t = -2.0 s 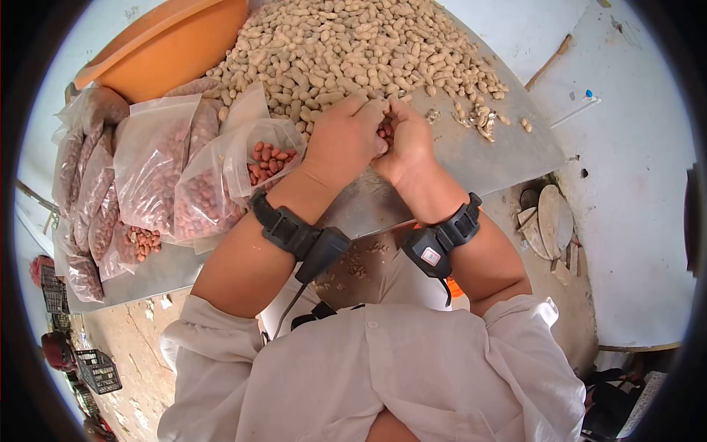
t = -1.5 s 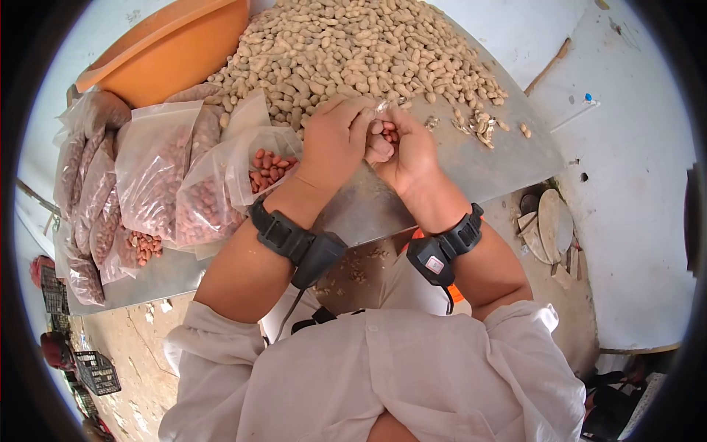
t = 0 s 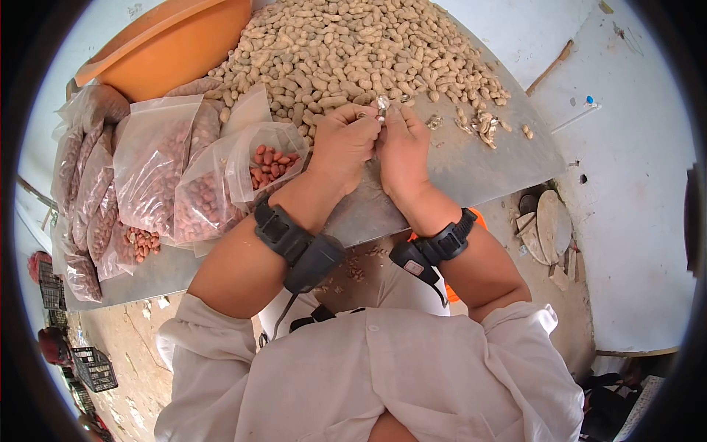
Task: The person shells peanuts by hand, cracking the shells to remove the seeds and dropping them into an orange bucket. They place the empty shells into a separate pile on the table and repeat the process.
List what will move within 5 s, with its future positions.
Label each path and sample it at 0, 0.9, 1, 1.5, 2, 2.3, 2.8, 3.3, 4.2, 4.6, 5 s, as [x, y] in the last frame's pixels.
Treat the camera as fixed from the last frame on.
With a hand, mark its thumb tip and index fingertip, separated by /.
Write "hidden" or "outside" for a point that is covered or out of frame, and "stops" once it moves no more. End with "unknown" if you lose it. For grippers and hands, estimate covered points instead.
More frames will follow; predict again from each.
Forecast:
peanut pod: [382, 105] [398, 113] [398, 113] [389, 103] [419, 113] hidden hidden hidden hidden hidden hidden
handful of red peanut kernels: hidden [394, 134] [395, 136] [394, 137] [360, 130] [336, 126] [291, 120] hidden hidden hidden hidden
left hand: [380, 120]/[382, 113] [379, 128]/[394, 118] [381, 129]/[394, 117] [377, 124]/[388, 113] [405, 153]/[421, 121] [399, 140]/[404, 122] [408, 165]/[415, 152] [382, 130]/[389, 123] [371, 120]/[373, 106] stops
right hand: [390, 108]/[375, 111] [395, 114]/[390, 123] [396, 112]/[391, 120] [395, 113]/[387, 123] [431, 121]/[422, 131] [481, 98]/[469, 100] [283, 77]/[273, 97] [387, 59]/[380, 65] [458, 131]/[459, 124] [460, 135]/[454, 119] [500, 118]/[491, 106]

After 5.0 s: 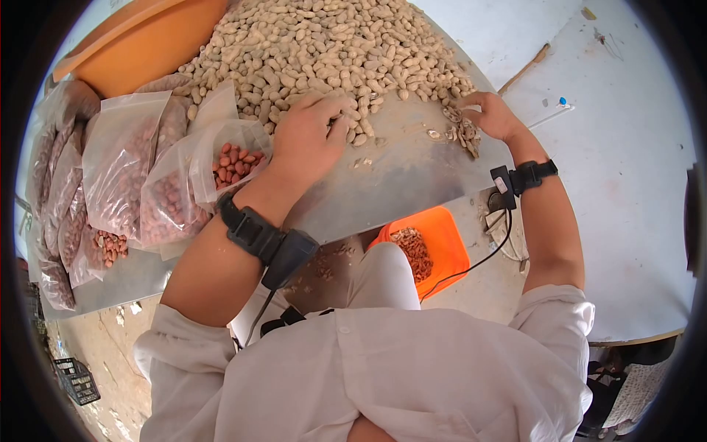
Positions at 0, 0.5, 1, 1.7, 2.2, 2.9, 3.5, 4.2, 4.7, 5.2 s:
right hand: [470, 116]/[461, 105] [467, 121]/[458, 117] [461, 133]/[459, 128] [476, 106]/[474, 81] [468, 105]/[465, 80] [413, 45]/[410, 20] [427, 107]/[423, 93] [410, 120]/[407, 100] [408, 111]/[404, 102] [397, 132]/[393, 120]

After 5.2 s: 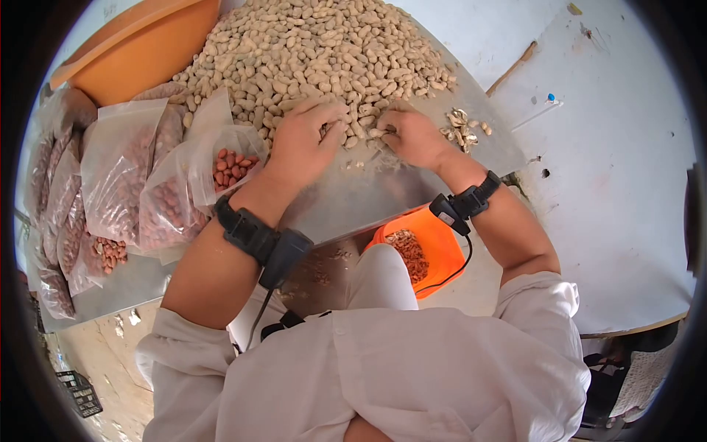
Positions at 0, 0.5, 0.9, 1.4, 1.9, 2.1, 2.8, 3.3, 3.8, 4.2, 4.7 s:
peanut pod: [378, 133] [359, 124] [358, 129] [355, 125] [356, 123] [352, 125] [363, 131] [362, 126] [356, 119] [363, 123] [363, 130]
left hand: [338, 125]/[343, 110] [349, 132]/[352, 121] [354, 139]/[355, 135] [355, 138]/[355, 138] [354, 135]/[353, 138] [349, 135]/[347, 138] [352, 136]/[357, 127] [355, 132]/[359, 123] [345, 124]/[348, 113] [352, 132]/[357, 119] [349, 138]/[355, 123]
right hand: [387, 133]/[382, 122] [366, 129]/[363, 123] [364, 127]/[359, 124] [360, 126]/[353, 124] [363, 124]/[354, 126] [359, 124]/[352, 125] [369, 123]/[359, 118] [359, 120]/[347, 116] [372, 118]/[358, 108] [369, 123]/[359, 109] [367, 133]/[363, 121]

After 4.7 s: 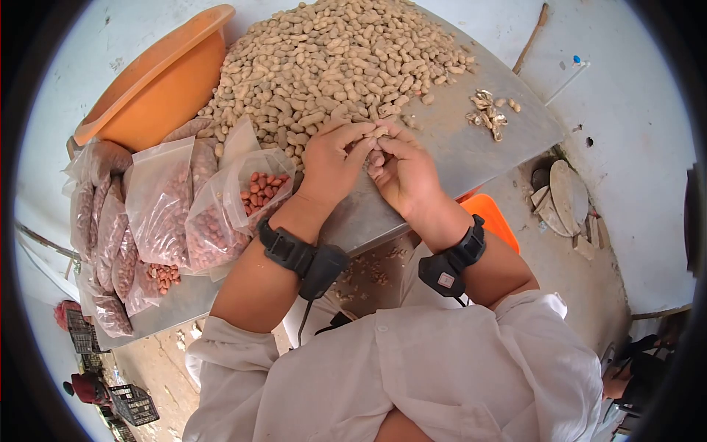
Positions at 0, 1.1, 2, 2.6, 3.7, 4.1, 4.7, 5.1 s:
left hand: [367, 143]/[370, 127] [358, 133]/[358, 118] [364, 132]/[366, 119] [370, 142]/[367, 127] [353, 124]/[358, 125] [353, 125]/[357, 126] [354, 123]/[360, 125] [358, 126]/[365, 128]
right hand: [383, 135]/[377, 124] [415, 120]/[411, 123] [378, 131]/[377, 135] [379, 121]/[375, 118] [376, 120]/[374, 126] [376, 123]/[374, 124] [368, 127]/[370, 135] [373, 126]/[367, 135]

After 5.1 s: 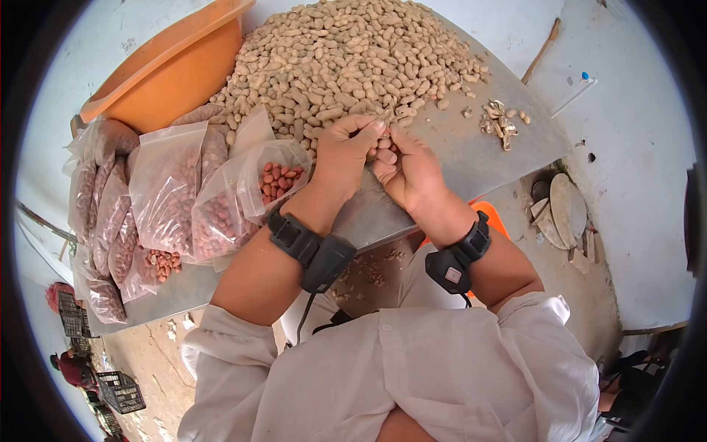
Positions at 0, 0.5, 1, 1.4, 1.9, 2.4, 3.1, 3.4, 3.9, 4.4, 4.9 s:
peanut pod: [387, 125] [393, 128] [404, 129] hidden hidden hidden hidden hidden hidden hidden hidden
handful of red peanut kernels: hidden [396, 154] hidden hidden hidden hidden hidden [398, 146] [404, 160] [412, 157] [419, 154]
left hand: [380, 124]/[386, 126] [389, 131]/[394, 126] [387, 136]/[394, 124] [378, 127]/[382, 116] [379, 129]/[379, 116] [389, 131]/[391, 127] [382, 124]/[388, 121] [390, 135]/[392, 126] [386, 129]/[389, 118] [393, 134]/[393, 121] [409, 158]/[416, 141]
right hand: [394, 126]/[388, 133] [403, 126]/[395, 133] [419, 125]/[412, 133] [443, 107]/[436, 114] [399, 131]/[407, 129] [393, 139]/[396, 138] [396, 123]/[391, 132] [399, 125]/[395, 134] [399, 129]/[392, 137] [474, 116]/[456, 113] [450, 118]/[398, 107]

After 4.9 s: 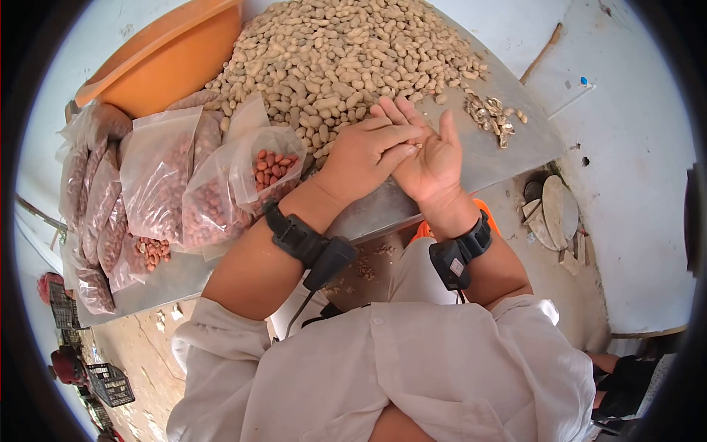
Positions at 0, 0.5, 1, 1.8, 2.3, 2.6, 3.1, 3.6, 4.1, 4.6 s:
handful of red peanut kernels: [416, 146] hidden hidden hidden hidden hidden hidden [397, 143] [406, 141] hidden
left hand: [407, 149]/[415, 132] [401, 153]/[405, 148] [390, 131]/[399, 117] [377, 119]/[384, 104] [376, 118]/[376, 102] [382, 117]/[385, 110] [381, 118]/[386, 115] [382, 117]/[387, 110] [388, 125]/[394, 110] [384, 114]/[382, 103]
right hand: [449, 111]/[397, 98] [427, 120]/[385, 113] [417, 127]/[408, 128] [459, 129]/[461, 125] [398, 119]/[406, 115] [390, 124]/[397, 120] [389, 126]/[388, 128] [402, 109]/[392, 121] [409, 113]/[399, 119] [482, 97]/[477, 92]

